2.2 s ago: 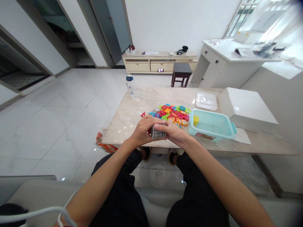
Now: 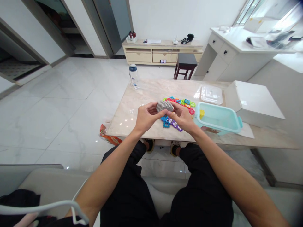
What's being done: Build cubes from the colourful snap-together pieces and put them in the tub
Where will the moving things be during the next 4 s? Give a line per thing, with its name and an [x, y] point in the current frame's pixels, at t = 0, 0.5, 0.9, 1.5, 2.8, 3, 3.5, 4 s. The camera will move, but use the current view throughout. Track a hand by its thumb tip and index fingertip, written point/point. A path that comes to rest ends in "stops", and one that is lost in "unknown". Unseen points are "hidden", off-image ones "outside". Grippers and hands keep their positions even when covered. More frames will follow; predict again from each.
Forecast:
stack of grey snap-together pieces: [165, 107] [160, 105] [165, 102] [156, 109] [164, 117] stops
left hand: [168, 112]/[165, 105] [161, 110]/[155, 102] [161, 109]/[157, 102] [162, 113]/[156, 109] [170, 117]/[169, 115] [170, 116]/[169, 115] [174, 121]/[174, 116] [173, 124]/[174, 117]
right hand: [165, 113]/[164, 102] [154, 108]/[156, 99] [156, 103]/[158, 95] [156, 116]/[154, 101] [158, 123]/[155, 110] [158, 123]/[155, 110] [158, 124]/[156, 111] [158, 122]/[155, 113]

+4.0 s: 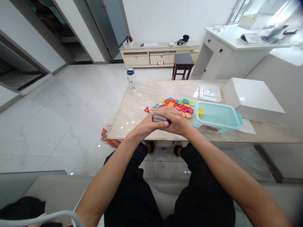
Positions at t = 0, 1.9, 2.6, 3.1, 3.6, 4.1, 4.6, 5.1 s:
stack of grey snap-together pieces: [160, 119] [157, 125] stops
grey square piece with white window: hidden hidden hidden hidden hidden [160, 103] [153, 95] [136, 100]
left hand: [171, 124]/[172, 117] [158, 124]/[154, 125] [158, 127]/[153, 128] [158, 123]/[152, 125] [150, 107]/[151, 106] [162, 106]/[160, 102] [155, 94]/[150, 93] [138, 98]/[135, 99]
right hand: [157, 124]/[153, 115] [156, 123]/[158, 125] [156, 126]/[160, 126] [157, 123]/[161, 124] [169, 119]/[171, 121] [171, 117]/[173, 119] [173, 117]/[175, 120] unknown

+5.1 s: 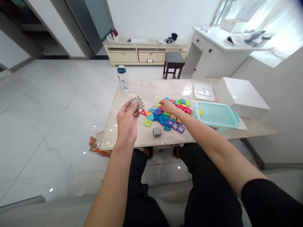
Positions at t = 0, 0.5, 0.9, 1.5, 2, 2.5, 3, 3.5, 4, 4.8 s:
grey square piece with white window: [137, 103] [124, 108] [143, 107] [169, 114] [175, 114] [166, 111] [165, 113] [169, 113] [164, 116] [165, 115]
grey square snap-together piece: hidden [153, 107] [158, 103] [171, 112] [176, 114] [167, 111] [167, 113] [169, 113] [164, 116] [165, 115]
left hand: [140, 102]/[135, 102] [122, 106]/[122, 103] [142, 106]/[140, 105] [168, 111]/[168, 112] [176, 110]/[175, 111] [167, 109]/[165, 111] [169, 113]/[162, 110] [174, 117]/[169, 110] [165, 116]/[167, 112] [168, 116]/[163, 125]

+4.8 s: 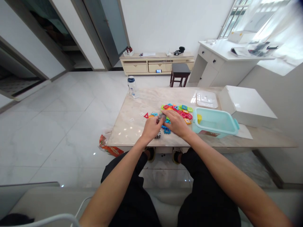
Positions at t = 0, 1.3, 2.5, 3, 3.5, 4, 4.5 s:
grey square piece with white window: [161, 118] [159, 116] [158, 132] stops
grey square snap-together piece: [162, 118] [160, 116] [158, 133] [158, 133] [157, 133] hidden hidden
left hand: [164, 118]/[160, 126] [162, 115]/[157, 124] [147, 110]/[150, 109] [143, 110]/[145, 109] [141, 113]/[142, 113] [151, 115]/[151, 114] [155, 117]/[154, 112]
right hand: [164, 121]/[159, 112] [163, 122]/[160, 110] [159, 137]/[159, 130] [158, 137]/[158, 130] [158, 136]/[158, 126] [163, 140]/[163, 134] [171, 142]/[170, 136]

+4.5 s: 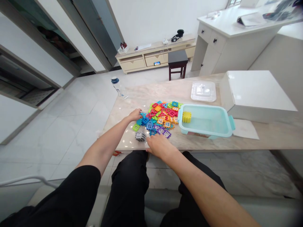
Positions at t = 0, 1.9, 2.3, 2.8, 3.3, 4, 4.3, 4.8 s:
pair of grey window pieces: hidden [142, 111] [128, 104] [131, 114] [128, 129] [131, 127] [137, 127] [129, 132]
left hand: [143, 119]/[143, 113] [146, 109]/[143, 108] [135, 106]/[131, 103] [136, 115]/[133, 114] [130, 131]/[133, 128] [136, 127]/[137, 128] [142, 128]/[144, 129] [127, 130]/[135, 130]
right hand: [147, 150]/[149, 142] [156, 148]/[158, 141] [151, 151]/[153, 144] [135, 152]/[138, 143] [129, 137]/[131, 125] [135, 132]/[130, 125] [137, 133]/[133, 124] [127, 139]/[123, 125]

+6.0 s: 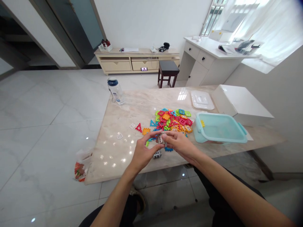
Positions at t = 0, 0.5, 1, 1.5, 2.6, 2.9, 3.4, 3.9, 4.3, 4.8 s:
pair of grey window pieces: [161, 139] [164, 139] [158, 136] [160, 135] [164, 136] [160, 134] [162, 143] [164, 142] [161, 151] [158, 153]
left hand: [165, 145]/[162, 133] [166, 145]/[163, 131] [156, 137]/[159, 128] [161, 141]/[158, 128] [167, 143]/[162, 131] [164, 141]/[159, 131] [162, 143]/[163, 136] [153, 134]/[155, 131] [143, 131]/[145, 132] [144, 133]/[146, 133]
right hand: [161, 136]/[157, 136] [163, 135]/[158, 135] [164, 142]/[164, 126] [163, 139]/[165, 126] [160, 140]/[162, 129] [163, 137]/[159, 129] [163, 151]/[156, 134] [162, 149]/[157, 137] [162, 157]/[160, 149] [160, 157]/[157, 150]

